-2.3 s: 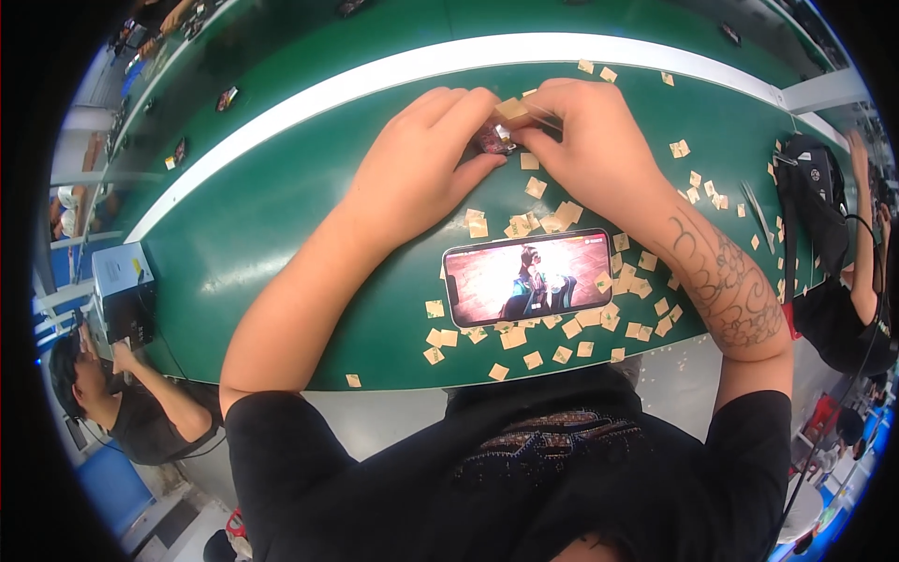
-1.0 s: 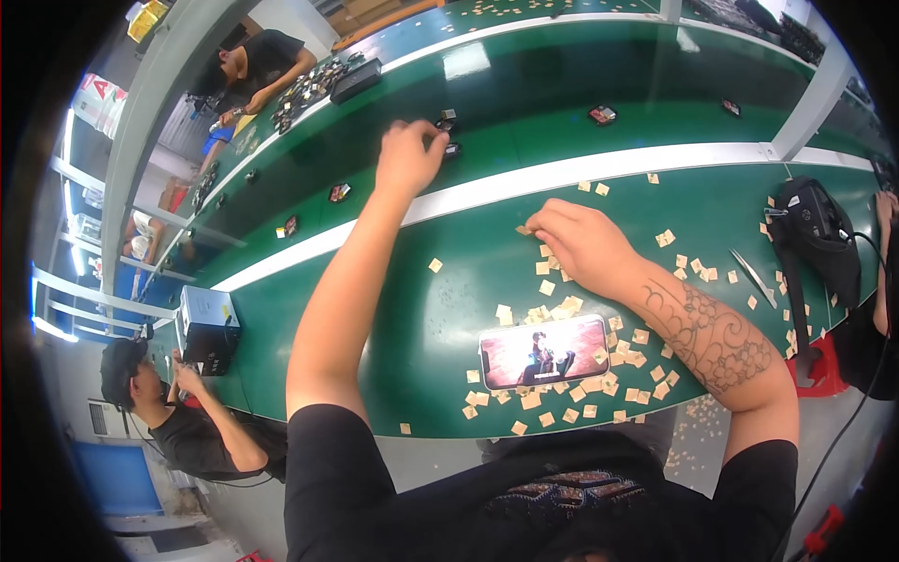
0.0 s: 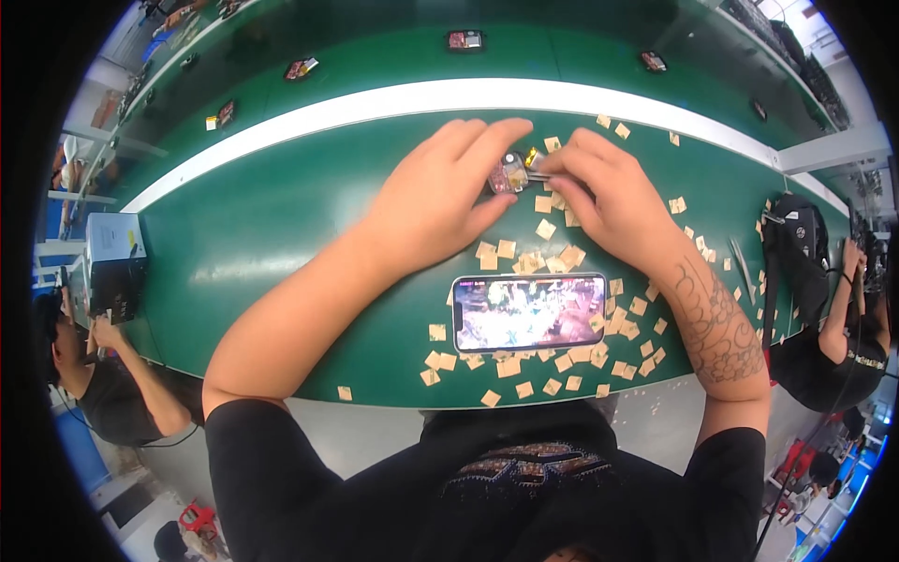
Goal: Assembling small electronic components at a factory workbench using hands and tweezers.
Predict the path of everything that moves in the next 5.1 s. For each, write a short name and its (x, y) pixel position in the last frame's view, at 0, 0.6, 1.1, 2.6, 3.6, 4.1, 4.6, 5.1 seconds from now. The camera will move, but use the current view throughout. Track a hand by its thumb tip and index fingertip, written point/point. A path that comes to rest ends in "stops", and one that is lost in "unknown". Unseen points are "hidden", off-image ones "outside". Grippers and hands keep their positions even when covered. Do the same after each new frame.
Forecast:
metal tweezers: (545, 176) (541, 157) (548, 169) (555, 168) (555, 183) (557, 172) (563, 151) (563, 104)
small black electronic module: (510, 174) (496, 163) (513, 155) (506, 165) (519, 164) (535, 168) (551, 152) (549, 43)
left hand: (499, 192)/(529, 123) (502, 188)/(519, 112) (498, 196)/(514, 135) (504, 200)/(511, 162) (505, 203)/(516, 159) (508, 205)/(526, 164) (514, 181)/(515, 149) (522, 32)/(512, 18)
right hand: (557, 177)/(550, 166) (544, 163)/(542, 151) (554, 173)/(536, 155) (532, 174)/(525, 159) (538, 192)/(540, 174) (535, 180)/(533, 164) (530, 162)/(540, 156) (571, 115)/(573, 102)

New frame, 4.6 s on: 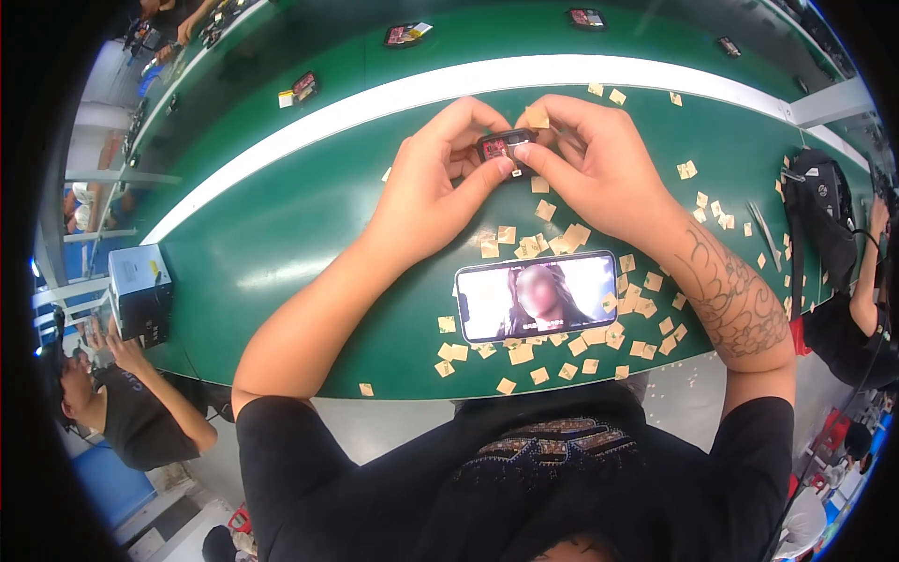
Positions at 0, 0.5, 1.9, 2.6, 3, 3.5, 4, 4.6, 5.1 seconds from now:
metal tweezers: (553, 133) (547, 84) (528, 167) (541, 154) (541, 156) (543, 159) (561, 156) (561, 150) (558, 159)
small black electronic module: (506, 148) (500, 22) (695, 38) stops
small black electronic module: (406, 34) hidden (492, 164) (492, 169) (494, 170) (495, 170) (494, 168) (503, 178) (503, 174)
left hand: (508, 170)/(505, 137) (499, 15)/(488, 3) (502, 190)/(496, 139) (497, 194)/(496, 133) (496, 194)/(503, 138) (501, 196)/(502, 136) (497, 196)/(500, 137) (494, 199)/(502, 165) (495, 198)/(505, 171)
right hand: (520, 149)/(531, 142) (557, 95)/(558, 81) (545, 167)/(533, 156) (546, 158)/(532, 148) (541, 172)/(538, 161) (546, 158)/(540, 153) (544, 173)/(558, 158) (533, 161)/(522, 143) (534, 169)/(520, 153)

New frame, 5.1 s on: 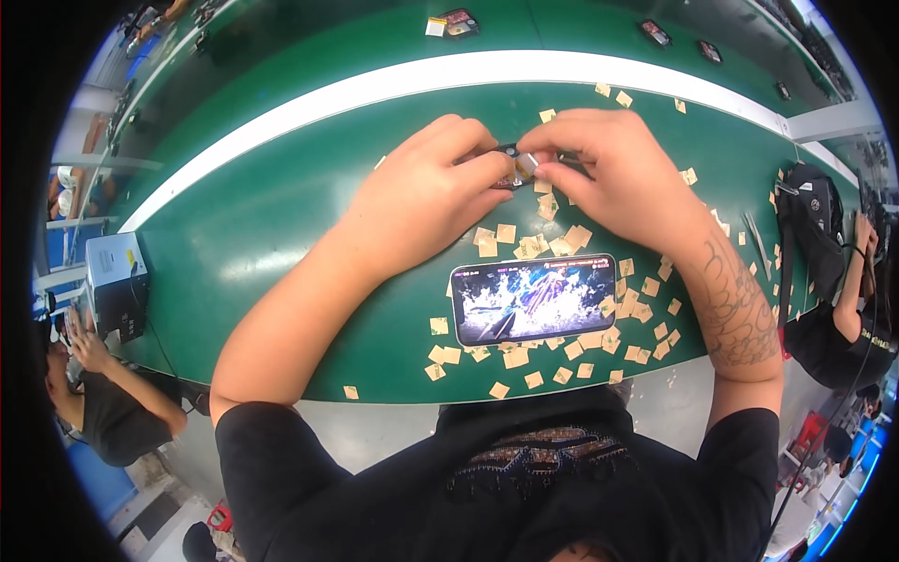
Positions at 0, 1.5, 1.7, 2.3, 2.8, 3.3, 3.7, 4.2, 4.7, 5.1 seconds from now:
metal tweezers: (565, 157) (565, 157) (566, 163) (562, 141) (593, 99) hidden hidden hidden hidden (558, 144)
small black electronic module: (511, 169) (500, 169) (502, 169) (515, 175) (550, 93) (545, 43) (540, 5) stops
small black electronic module: (458, 22) (458, 22) (458, 22) (458, 22) (458, 22) (458, 22) (615, 40) (543, 135) (538, 131) (532, 136)
left hand: (494, 194)/(508, 166) (498, 192)/(505, 143) (495, 195)/(500, 145) (499, 189)/(502, 142) (493, 96)/(494, 69) (514, 12)/outside (572, 49)/(585, 20) (509, 169)/(533, 108) (510, 154)/(532, 108) (509, 163)/(524, 117)
right hand: (539, 166)/(525, 148) (532, 168)/(523, 148) (536, 172)/(525, 150) (529, 150)/(527, 134) (542, 116)/(544, 97) (562, 96)/(554, 91) (565, 109)/(560, 108) (549, 127)/(532, 122) (563, 151)/(548, 149) (581, 147)/(561, 130)

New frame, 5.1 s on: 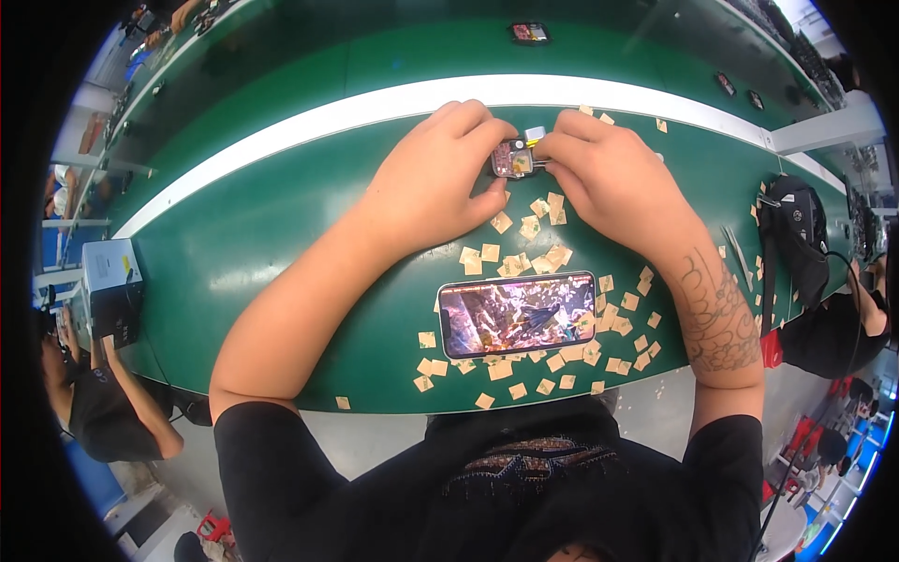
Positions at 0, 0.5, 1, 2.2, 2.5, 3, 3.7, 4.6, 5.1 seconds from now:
metal tweezers: (541, 163) (560, 158) (578, 169) (573, 148) (588, 151) (561, 159) (557, 156) (552, 145) hidden
small black electronic module: (513, 159) (514, 156) (515, 156) (511, 162) (515, 166) (514, 165) (507, 171) (525, 161) (389, 46)
left hand: (494, 182)/(508, 137) (496, 179)/(506, 136) (501, 180)/(521, 125) (498, 185)/(518, 129) (497, 188)/(510, 167) (496, 187)/(511, 166) (498, 189)/(510, 155) (502, 151)/(499, 135) (390, 43)/(378, 27)
right hand: (563, 165)/(544, 150) (550, 153)/(542, 147) (563, 174)/(564, 170) (545, 144)/(538, 133) (551, 160)/(543, 150) (537, 155)/(528, 145) (534, 161)/(525, 150) (520, 149)/(520, 130) (551, 112)/(552, 108)

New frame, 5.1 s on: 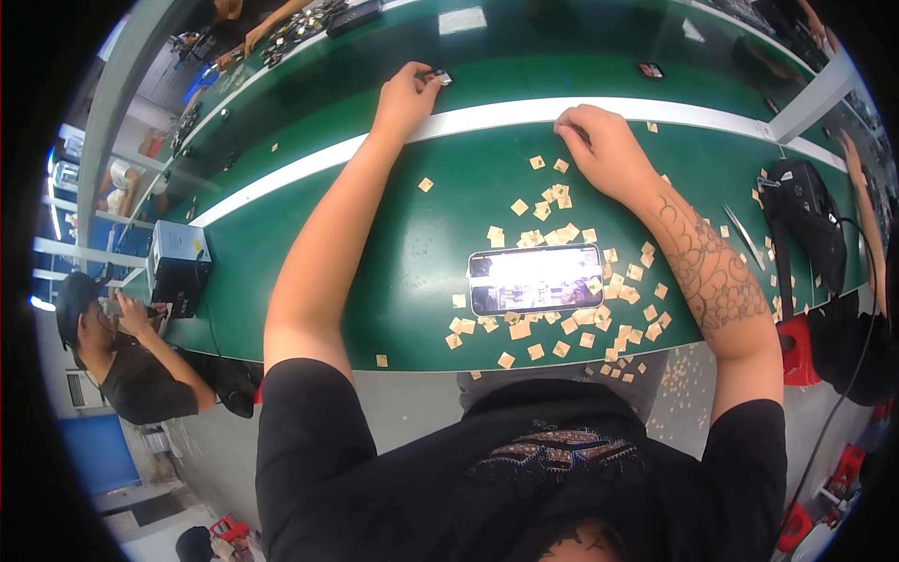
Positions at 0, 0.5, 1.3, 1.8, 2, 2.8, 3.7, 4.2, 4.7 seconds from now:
small black electronic module: (435, 80) (484, 61) stops
small black electronic module: hidden hidden hidden hidden hidden (252, 141) (345, 107) (513, 180) (522, 198)
left hand: (439, 84)/(429, 70) (305, 140)/(288, 131) (292, 136)/(275, 132) (284, 146)/(275, 137) (291, 146)/(282, 137) (261, 139)/(249, 130) (335, 89)/(355, 85) (512, 157)/(517, 174) (484, 216)/(494, 190)
right hand: (563, 128)/(564, 126) (560, 130)/(554, 128) (553, 139)/(544, 135) (548, 147)/(542, 144) (548, 160)/(547, 159) (547, 146)/(541, 142) (547, 142)/(540, 137) stops

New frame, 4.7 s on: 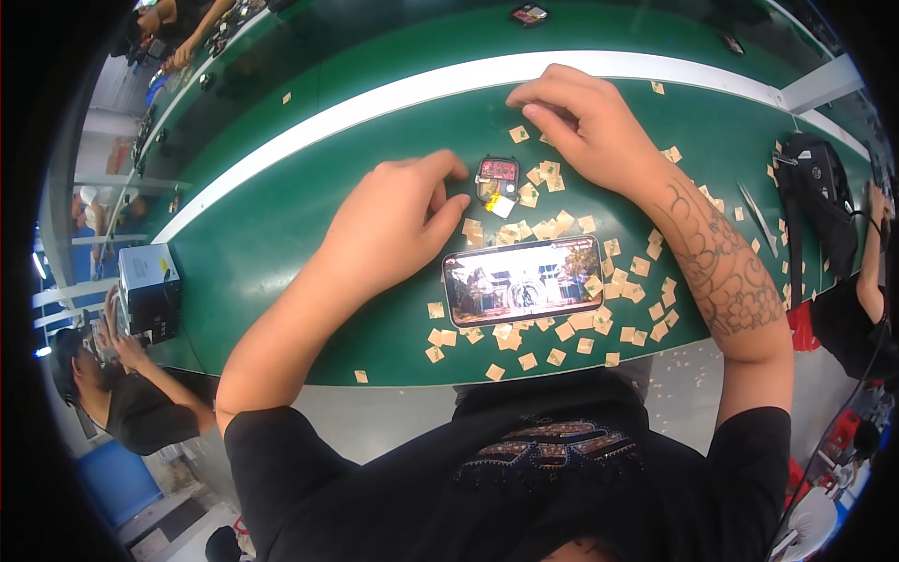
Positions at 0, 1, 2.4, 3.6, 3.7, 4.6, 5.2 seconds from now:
metal tweezers: hidden (528, 120) (540, 142) (533, 158) (535, 155) (535, 129) (516, 117)
small black electronic module: (497, 178) (494, 173) (490, 175) (489, 183) (489, 179) (486, 163) (381, 52)
left hand: (452, 205)/(462, 171) (484, 199)/(497, 128) (479, 201)/(482, 148) (484, 202)/(487, 164) (486, 202)/(487, 161) (480, 185)/(479, 147) (381, 61)/(374, 46)
right hand: (531, 108)/(515, 99) (538, 124)/(533, 119) (521, 167)/(517, 151) (511, 174)/(503, 155) (511, 176)/(504, 155) (501, 165)/(494, 147) (506, 130)/(505, 111)

